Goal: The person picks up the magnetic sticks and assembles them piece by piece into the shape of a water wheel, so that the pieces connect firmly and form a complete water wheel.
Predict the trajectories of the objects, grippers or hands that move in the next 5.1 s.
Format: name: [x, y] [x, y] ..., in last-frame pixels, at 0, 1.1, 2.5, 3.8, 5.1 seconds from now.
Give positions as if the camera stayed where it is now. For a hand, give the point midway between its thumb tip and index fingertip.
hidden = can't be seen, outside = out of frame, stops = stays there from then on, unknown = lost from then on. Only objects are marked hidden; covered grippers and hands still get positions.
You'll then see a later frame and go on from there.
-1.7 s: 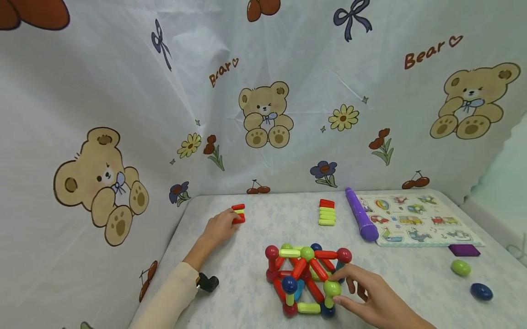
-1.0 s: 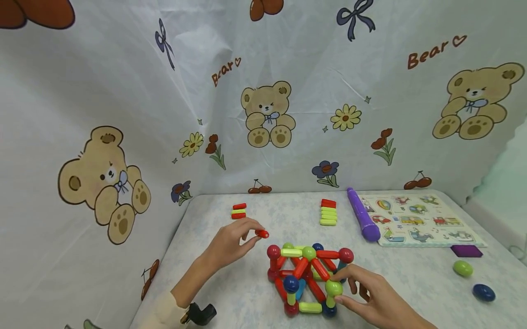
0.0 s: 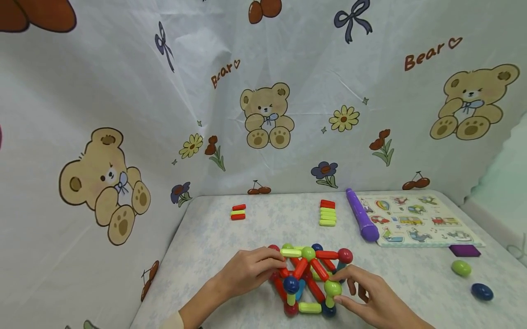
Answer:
red magnetic stick: [238, 217] [238, 217] [295, 253] [312, 286] [311, 287]
left hand: [284, 272] [242, 221] [302, 255] [317, 282] [249, 222]

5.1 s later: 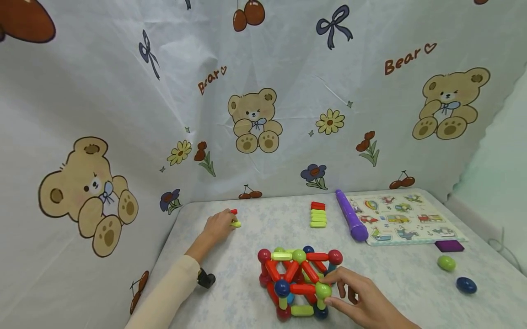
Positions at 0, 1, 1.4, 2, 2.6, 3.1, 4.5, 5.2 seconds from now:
magnetic stick and ball wheel structure: [299, 281] [299, 281] [299, 281] [299, 281] [299, 281] [299, 281] [299, 266] [297, 253]
red magnetic stick: [273, 271] [273, 271] [273, 271] [273, 271] [273, 271] [273, 271] [273, 255] [270, 250]
red magnetic stick: [303, 289] [303, 289] [303, 289] [303, 289] [303, 289] [303, 289] [300, 270] [297, 269]
lime green magnetic stick: [236, 224] [328, 272] [329, 273] [329, 272] [329, 272] [329, 272] [325, 256] [323, 254]
left hand: [240, 226] [332, 270] [334, 277] [333, 277] [303, 243] [266, 264] [277, 261] [276, 247]
right hand: [327, 291] [352, 267] [348, 263] [344, 262] [344, 261] [334, 272] [323, 261] [324, 247]

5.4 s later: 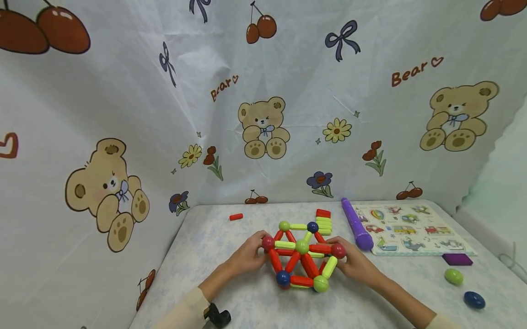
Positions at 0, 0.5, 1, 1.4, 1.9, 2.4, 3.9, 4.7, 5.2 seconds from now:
magnetic stick and ball wheel structure: [302, 256] [303, 261] [301, 267] [301, 273] stops
red magnetic stick: [275, 260] [274, 275] [273, 288] [273, 295] [270, 301] [271, 301] [271, 301] hidden hidden
red magnetic stick: [301, 281] [302, 296] [300, 303] [298, 309] stops
lime green magnetic stick: [329, 267] [331, 282] [329, 295] [327, 303] stops
red magnetic stick: [236, 217] [236, 217] [236, 217] [236, 217] [236, 217] [236, 217] [245, 223] [268, 279] [269, 282]
left hand: [277, 253] [278, 256] [279, 258] [278, 260] [277, 263] [265, 261] [251, 226] [275, 281] [275, 284]
right hand: [330, 254] [330, 257] [326, 261] [327, 259] [330, 267] [333, 268] [339, 268] [339, 267] [339, 244]

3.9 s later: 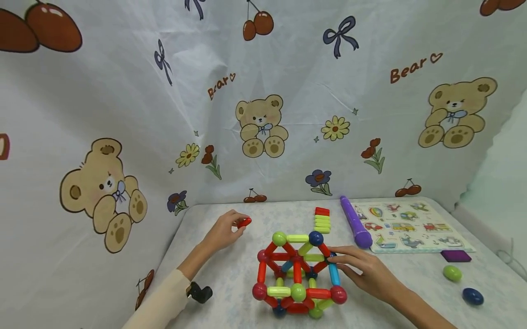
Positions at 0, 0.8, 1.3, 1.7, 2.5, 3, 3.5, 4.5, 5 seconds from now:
red magnetic stick: [244, 222] [267, 279] stops
lime green magnetic stick: [322, 229] [322, 229] [322, 229] [320, 229] [330, 220] [309, 246] [285, 280] stops
left hand: [250, 225] [274, 281] stops
right hand: [338, 267] [338, 265] [338, 242] [323, 236] [334, 225] [314, 250] [286, 284] [409, 243] unknown

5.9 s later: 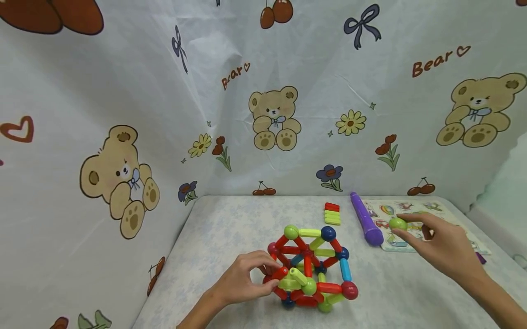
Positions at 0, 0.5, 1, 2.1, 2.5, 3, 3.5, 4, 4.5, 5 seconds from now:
lime green magnetic stick: [333, 221] [333, 221] [333, 221] [332, 220] [332, 221] [334, 224] [350, 205] [326, 263] [318, 275] [319, 275]
lime green magnetic ball: [398, 225] [299, 258] [290, 265] stops
right hand: [402, 228] [303, 259] [291, 267] [339, 220] [338, 227] [340, 227] [356, 211] [330, 265] [321, 278] [342, 216]

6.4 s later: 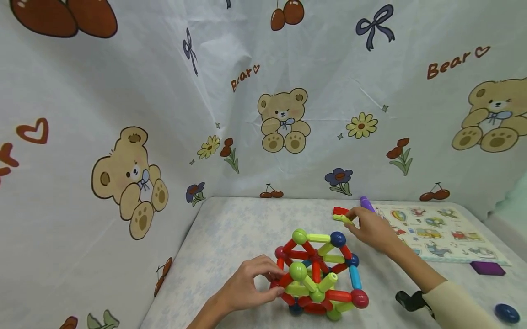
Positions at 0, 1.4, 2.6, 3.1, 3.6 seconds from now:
lime green magnetic stick: [345, 219] [349, 286] stops
dark blue magnetic ball: [507, 313] [507, 313] hidden hidden [469, 289]
right hand: [350, 225] [352, 288] [456, 280] unknown

